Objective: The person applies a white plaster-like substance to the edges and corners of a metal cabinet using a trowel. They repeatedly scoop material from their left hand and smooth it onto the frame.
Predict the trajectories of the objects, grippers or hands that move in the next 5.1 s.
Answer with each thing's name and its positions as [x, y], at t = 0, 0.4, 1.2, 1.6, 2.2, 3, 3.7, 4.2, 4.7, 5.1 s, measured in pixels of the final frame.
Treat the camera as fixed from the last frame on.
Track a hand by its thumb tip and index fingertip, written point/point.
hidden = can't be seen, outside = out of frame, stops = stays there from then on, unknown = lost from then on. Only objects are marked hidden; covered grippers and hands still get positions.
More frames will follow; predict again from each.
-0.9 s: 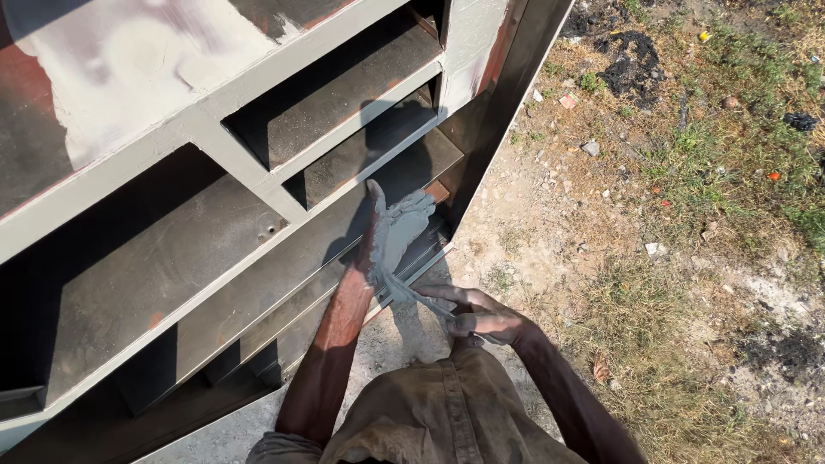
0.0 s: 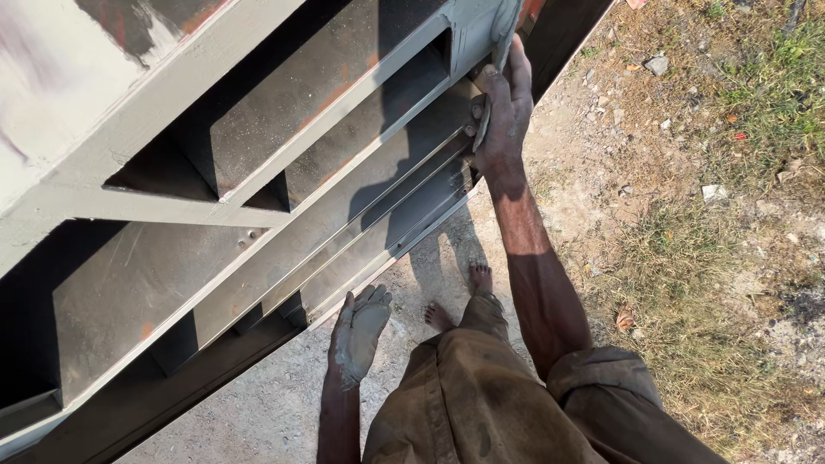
putty-coated flat trowel: [498, 67] [457, 83] [438, 252] [438, 284] [495, 73] [489, 76] [485, 61] [481, 62] [521, 56] outside
left hand: [346, 295]/[373, 287] [342, 296]/[369, 289] [348, 201]/[395, 172] [347, 165]/[421, 166] [349, 277]/[378, 271] [344, 287]/[374, 280] [339, 290]/[370, 281] [339, 282]/[369, 273] stops
right hand: [492, 73]/[512, 34] [416, 100]/[468, 77] [456, 309]/[447, 272] [465, 312]/[447, 272] [478, 104]/[502, 68] [460, 111]/[489, 81] [453, 88]/[485, 67] [456, 103]/[485, 77] [498, 118]/[510, 76] outside

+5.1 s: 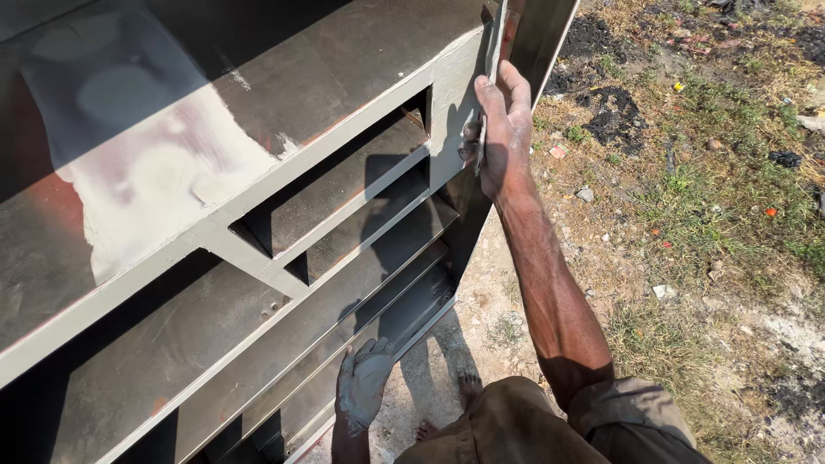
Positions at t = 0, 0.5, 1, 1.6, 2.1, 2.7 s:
putty-coated flat trowel: [491, 64] [456, 157] [419, 297] [513, 259] [437, 202] [387, 195]
left hand: [347, 350]/[373, 340] [353, 315]/[376, 300] [374, 256]/[414, 236] [404, 256]/[452, 242] [383, 271]/[433, 270] [373, 310]/[412, 283]
right hand: [485, 82]/[499, 67] [460, 182]/[456, 152] [447, 345]/[443, 290] [557, 293]/[520, 268] [484, 226]/[458, 187] [454, 218]/[408, 174]

